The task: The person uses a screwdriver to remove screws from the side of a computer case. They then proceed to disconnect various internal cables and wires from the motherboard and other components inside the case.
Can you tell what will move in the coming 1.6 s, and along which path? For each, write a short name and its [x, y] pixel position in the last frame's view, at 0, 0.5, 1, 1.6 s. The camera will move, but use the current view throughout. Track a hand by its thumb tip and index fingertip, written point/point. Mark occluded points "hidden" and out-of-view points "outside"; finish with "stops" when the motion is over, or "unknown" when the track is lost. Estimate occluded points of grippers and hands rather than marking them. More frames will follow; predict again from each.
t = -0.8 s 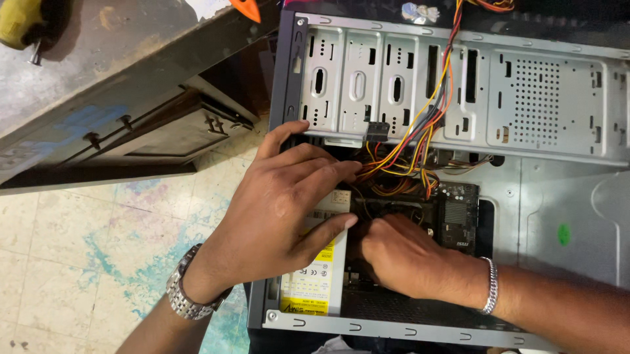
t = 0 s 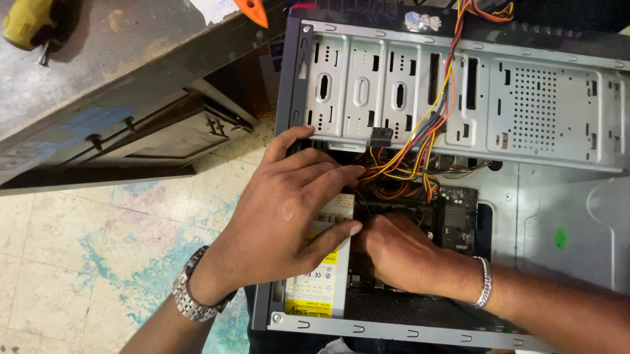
yellow and black power cable: [364, 206] [365, 206] [373, 207] [429, 228]
left hand: [363, 225]/[361, 174] [363, 220]/[363, 176] [371, 233]/[369, 210] [416, 236]/[364, 195]
right hand: [363, 255]/[361, 254] [358, 246]/[358, 249] [404, 254]/[406, 256] [448, 223]/[437, 219]

